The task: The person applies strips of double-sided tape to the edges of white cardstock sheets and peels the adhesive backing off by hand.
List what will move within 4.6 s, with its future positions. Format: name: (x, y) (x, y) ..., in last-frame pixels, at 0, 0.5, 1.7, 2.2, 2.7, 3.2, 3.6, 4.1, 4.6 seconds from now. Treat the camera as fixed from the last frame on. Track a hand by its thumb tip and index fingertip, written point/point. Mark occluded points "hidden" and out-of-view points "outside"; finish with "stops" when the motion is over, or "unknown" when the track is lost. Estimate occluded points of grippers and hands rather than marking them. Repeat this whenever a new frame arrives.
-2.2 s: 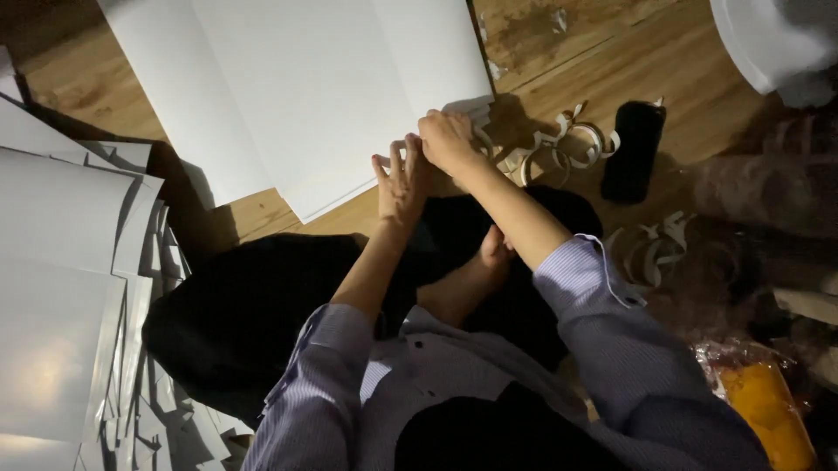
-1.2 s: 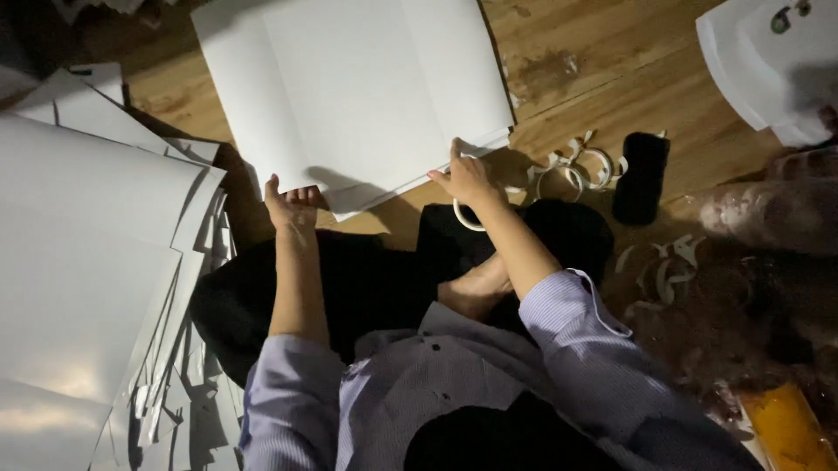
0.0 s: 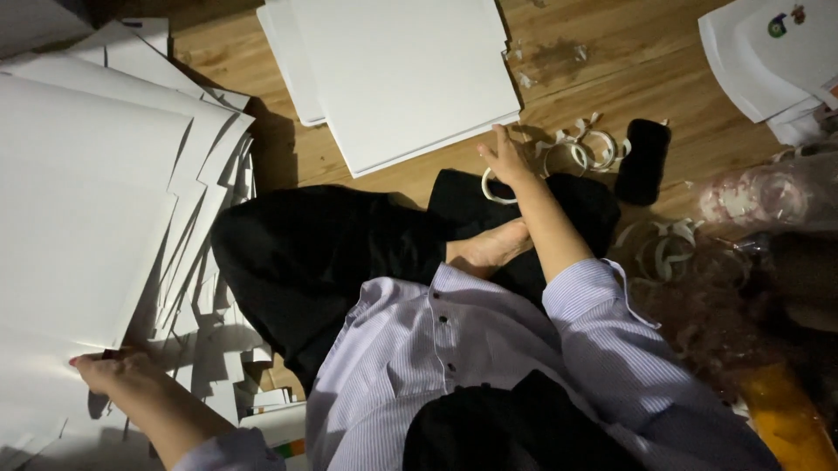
white double-sided tape roll: (501, 184) (492, 184) (450, 156) (449, 153) (450, 153) (445, 155) (441, 181) (398, 169) (394, 166)
white creased cardstock sheet: (59, 216) (84, 228) stops
white creased cardstock sheet: (393, 59) (393, 59) (398, 35) (400, 32) (417, 37) (380, 45) (374, 52) (385, 58) (385, 58)
left hand: (103, 373)/(112, 356) (280, 155)/(271, 142) (314, 76)/(288, 78) (316, 79)/(304, 85) (350, 77)/(344, 79) (320, 111)/(315, 116) (328, 116)/(311, 112) (369, 194)/(363, 170) (391, 211)/(370, 176)
right hand: (480, 145)/(494, 124) (472, 141)/(482, 129) (460, 110)/(451, 120) (460, 109)/(449, 119) (459, 109)/(459, 123) (450, 114)/(448, 118) (431, 138)/(433, 144) (369, 153)/(372, 153) (360, 151)/(364, 151)

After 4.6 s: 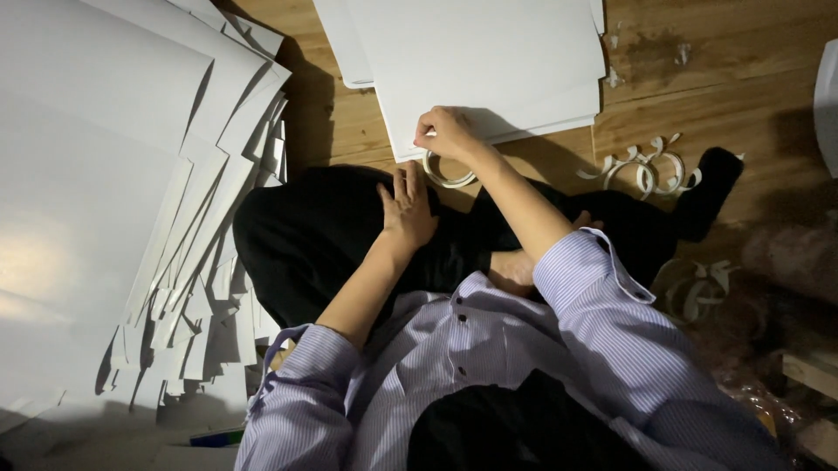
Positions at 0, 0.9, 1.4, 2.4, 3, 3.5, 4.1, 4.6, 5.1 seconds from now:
white double-sided tape roll: (449, 165) (447, 166) (446, 165) (469, 150) (516, 131) (515, 135) stops
left hand: (438, 218)/(420, 171) (429, 205)/(412, 163) (415, 189)/(406, 155) (417, 185)/(407, 145) (404, 183)/(408, 143) stops
right hand: (413, 140)/(417, 140) (419, 139)/(421, 139) (420, 139)/(421, 139) (428, 137)/(436, 113) (476, 117)/(485, 115) stops

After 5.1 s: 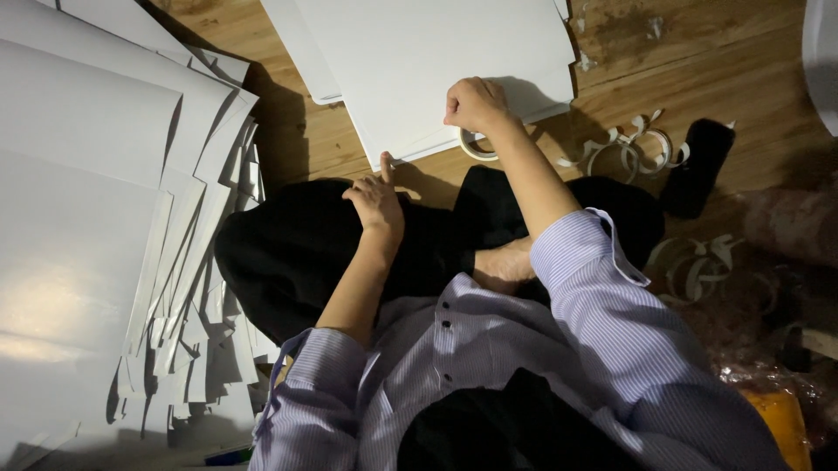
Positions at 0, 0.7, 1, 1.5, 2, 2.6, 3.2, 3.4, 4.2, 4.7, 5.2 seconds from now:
white double-sided tape roll: (481, 139) (443, 171) (504, 145) (589, 114) (589, 119) (587, 119) (584, 120) (582, 125) (582, 125) (612, 93) (551, 197)
white creased cardstock sheet: (427, 39) (427, 39) (427, 39) (427, 39) (427, 39) (427, 39) (427, 39) (427, 39) (427, 39) (427, 39) (426, 19)
left hand: (386, 197)/(383, 154) (418, 169)/(411, 134) (429, 180)/(410, 132) (431, 181)/(413, 131) (433, 183)/(416, 130) (433, 184)/(414, 131) (433, 185)/(416, 132) (435, 183)/(412, 133) (540, 130)/(552, 98) (548, 130)/(551, 98) (461, 130)/(420, 92)
right hand: (449, 119)/(454, 122) (418, 139)/(420, 136) (470, 127)/(474, 121) (555, 95)/(559, 95) (559, 96)/(561, 92) (557, 96)/(560, 93) (553, 96)/(558, 97) (554, 93)/(557, 98) (557, 98)/(553, 98) (560, 86)/(558, 83) (532, 126)/(565, 117)

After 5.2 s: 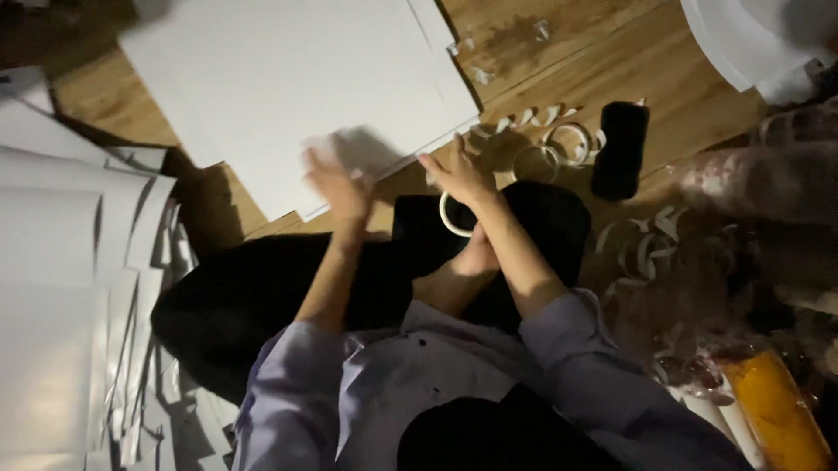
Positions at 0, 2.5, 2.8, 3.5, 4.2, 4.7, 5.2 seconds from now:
white double-sided tape roll: (462, 212) (435, 265) (490, 417) (773, 160) (373, 235) (341, 229) (338, 225)
white creased cardstock sheet: (301, 76) outside stops
right hand: (420, 152)/(460, 134) (390, 209)/(376, 240) (501, 418)/(450, 370) outside (341, 210)/(354, 212) (308, 215)/(310, 212) (305, 207)/(308, 206)

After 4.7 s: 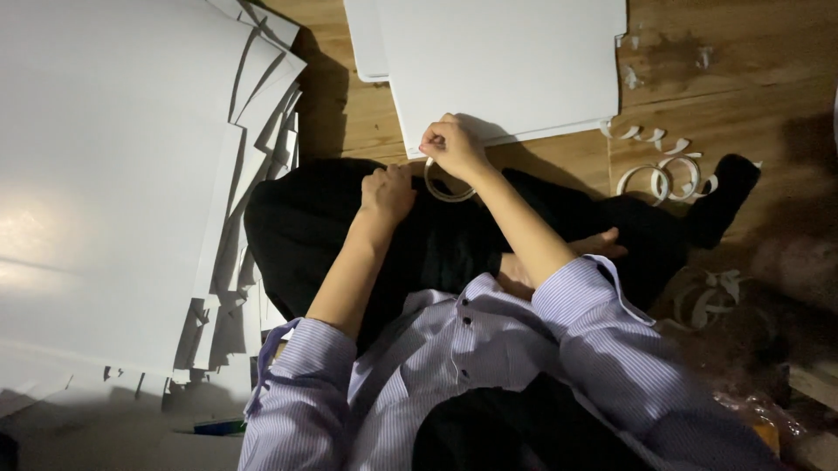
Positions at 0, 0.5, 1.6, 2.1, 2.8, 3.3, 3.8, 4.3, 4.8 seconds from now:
white double-sided tape roll: (449, 178) (452, 173) (451, 176) (449, 174) (451, 195) (461, 193) (455, 186) (461, 179) (466, 171)
left hand: (414, 193)/(402, 176) (416, 190)/(402, 176) (405, 156)/(403, 163) (408, 187)/(411, 156) (414, 186)/(416, 156) (624, 330)/(631, 297) (460, 219)/(457, 206) (418, 165)/(399, 155) (424, 150)/(420, 111)
right hand: (422, 151)/(425, 149) (426, 142)/(430, 143) (425, 143)/(432, 145) (425, 143)/(430, 141) (420, 140)/(452, 106) (456, 138)/(462, 120) (438, 136)/(444, 116) (442, 144)/(436, 120) (451, 135)/(443, 117)

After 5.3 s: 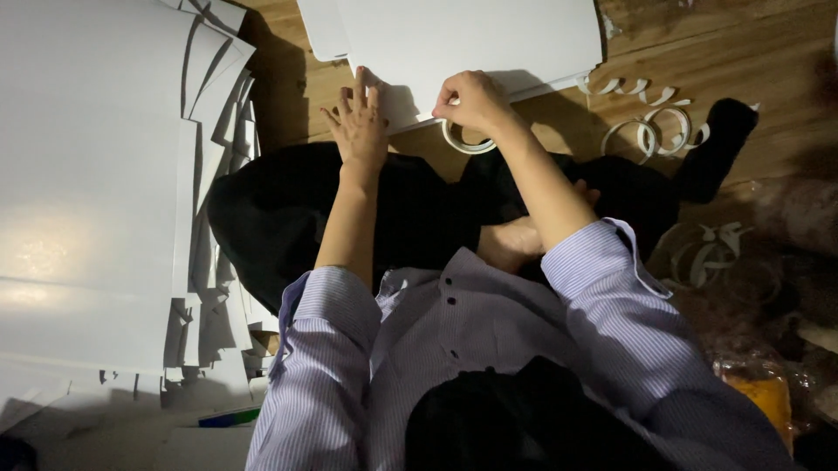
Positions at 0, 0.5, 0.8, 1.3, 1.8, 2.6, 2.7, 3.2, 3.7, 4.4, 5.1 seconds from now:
white double-sided tape roll: (470, 128) (474, 132) (473, 134) (472, 136) (456, 135) (523, 106) (522, 110) (517, 120) (515, 121) (535, 119) (633, 75)
left hand: (383, 124)/(376, 85) (379, 127)/(376, 85) (383, 123)/(377, 85) (383, 124)/(380, 84) (402, 132)/(406, 97) (427, 150)/(424, 101) (428, 149)/(425, 102) (426, 153)/(426, 101) (428, 153)/(426, 101) (488, 145)/(494, 84) (490, 144)/(500, 84)
right hand: (435, 110)/(439, 112) (445, 106)/(450, 107) (446, 105)/(448, 107) (448, 104)/(449, 108) (432, 102)/(434, 100) (488, 85)/(494, 85) (490, 86)/(495, 84) (490, 90)/(493, 88) (489, 91)/(492, 88) (506, 90)/(522, 68) (604, 54)/(605, 60)

